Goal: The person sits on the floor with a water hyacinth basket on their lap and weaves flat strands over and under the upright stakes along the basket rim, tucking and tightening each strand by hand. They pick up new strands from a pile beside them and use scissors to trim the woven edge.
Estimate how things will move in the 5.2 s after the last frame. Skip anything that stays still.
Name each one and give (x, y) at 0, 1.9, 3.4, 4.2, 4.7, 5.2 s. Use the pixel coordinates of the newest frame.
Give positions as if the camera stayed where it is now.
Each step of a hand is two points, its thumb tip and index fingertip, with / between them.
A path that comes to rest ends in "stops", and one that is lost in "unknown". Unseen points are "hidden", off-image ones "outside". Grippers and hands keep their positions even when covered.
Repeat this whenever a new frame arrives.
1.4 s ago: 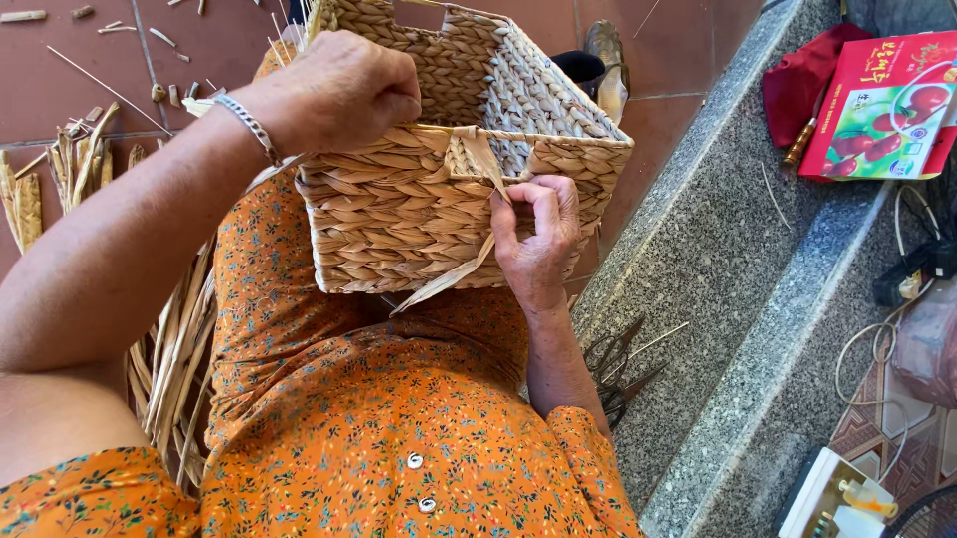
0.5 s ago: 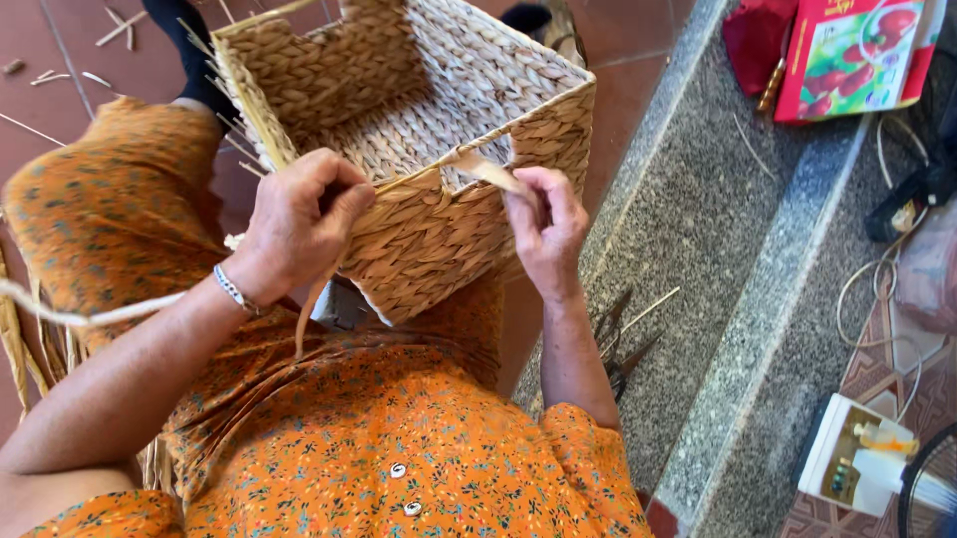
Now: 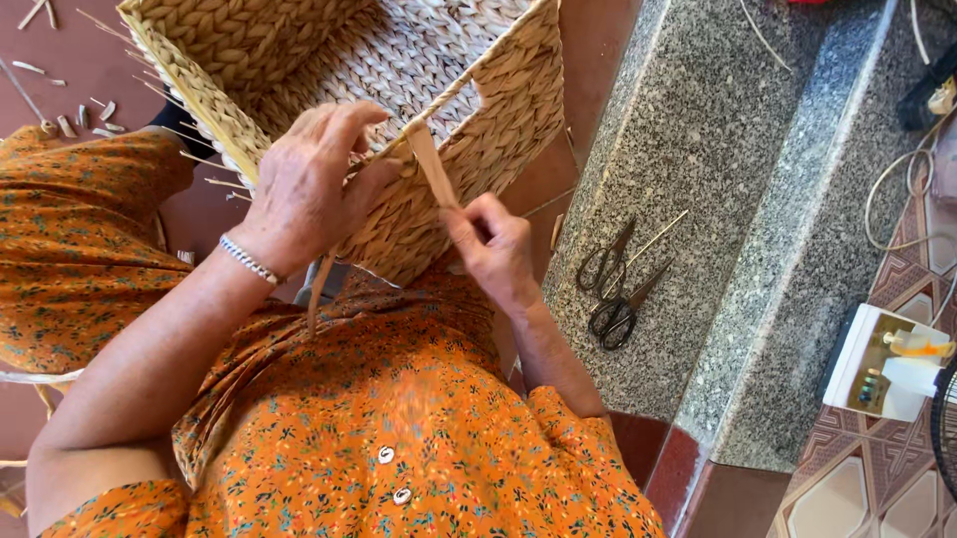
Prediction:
flat water hyacinth weaving strand: (440, 182) (308, 72) (329, 82) (423, 223) (427, 234) (406, 228)
left hand: (390, 169)/(378, 125) (163, 7)/(165, 25) (377, 152)/(388, 122) (378, 165)/(385, 119) (376, 179)/(373, 155) (386, 182)/(367, 183)
right hand: (446, 216)/(462, 229) (400, 166)/(431, 164) (400, 177)/(413, 157) (487, 324)/(491, 322) (443, 262)/(458, 237) (397, 245)/(420, 266)

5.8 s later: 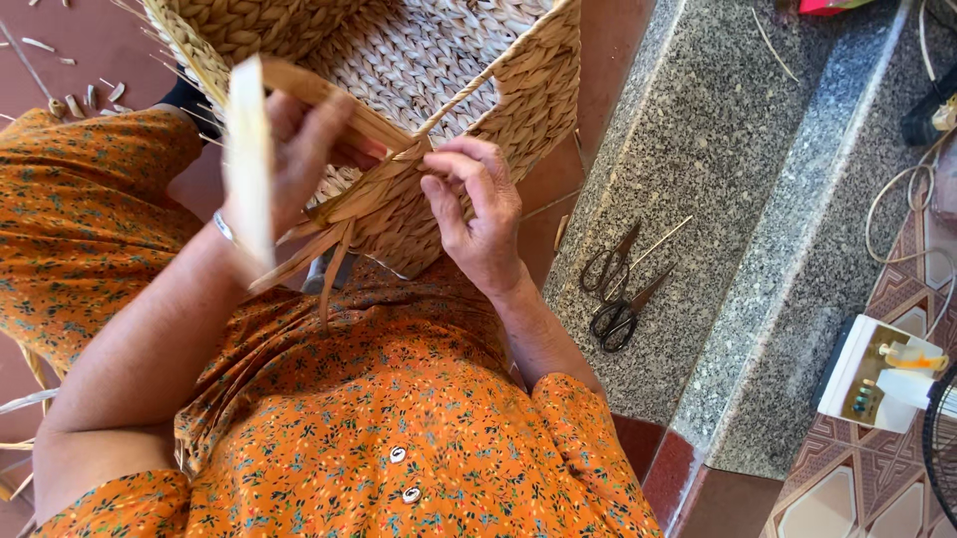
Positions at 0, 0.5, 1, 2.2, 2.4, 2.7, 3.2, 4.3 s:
flat water hyacinth weaving strand: (269, 90) (296, 78) (318, 67) (335, 75) (343, 81) (396, 159) (439, 245) (401, 241)
right hand: (426, 180)/(428, 165) (424, 181)/(405, 154) (430, 185)/(407, 157) (413, 182)/(424, 160) (401, 175)/(423, 167) (448, 234)/(454, 234) (479, 330)/(482, 323) (389, 292)/(415, 290)

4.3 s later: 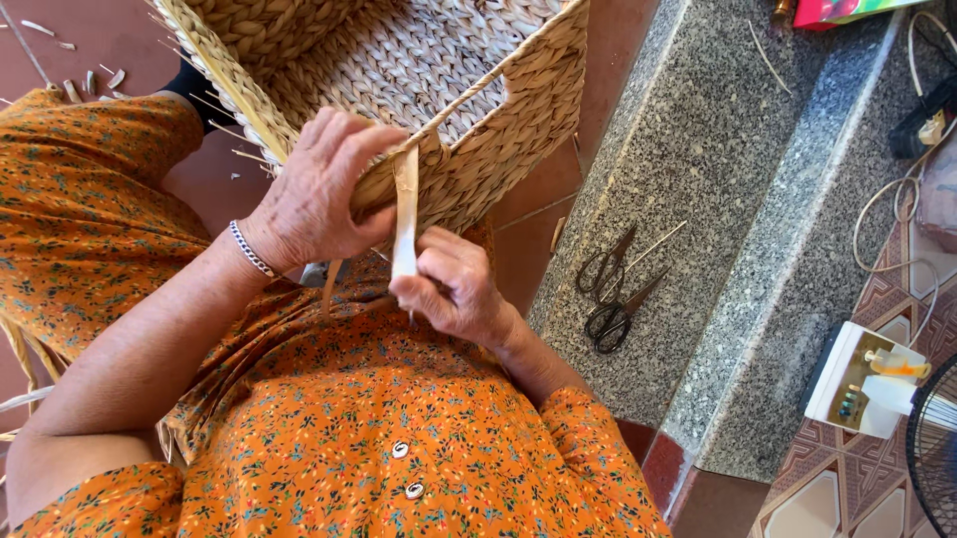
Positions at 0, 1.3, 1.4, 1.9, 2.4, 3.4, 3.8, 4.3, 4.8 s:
flat water hyacinth weaving strand: (405, 232) (312, 87) (319, 75) (341, 86) (365, 88) (406, 238) (406, 237) (395, 250) (397, 251)
left hand: (388, 195)/(391, 130) (245, 58)/(234, 26) (249, 45)/(247, 28) (366, 137)/(370, 124) (386, 159)/(390, 131) (371, 155)/(385, 145) (380, 183)/(383, 153) (387, 185)/(374, 174) (379, 191)/(384, 161)
right hand: (392, 282)/(417, 281) (418, 199)/(395, 167) (418, 200)/(394, 168) (422, 203)/(395, 171) (422, 205)/(397, 173) (439, 329)/(452, 324) (434, 311)/(437, 285) (381, 258)/(401, 274) (385, 270)/(408, 287)

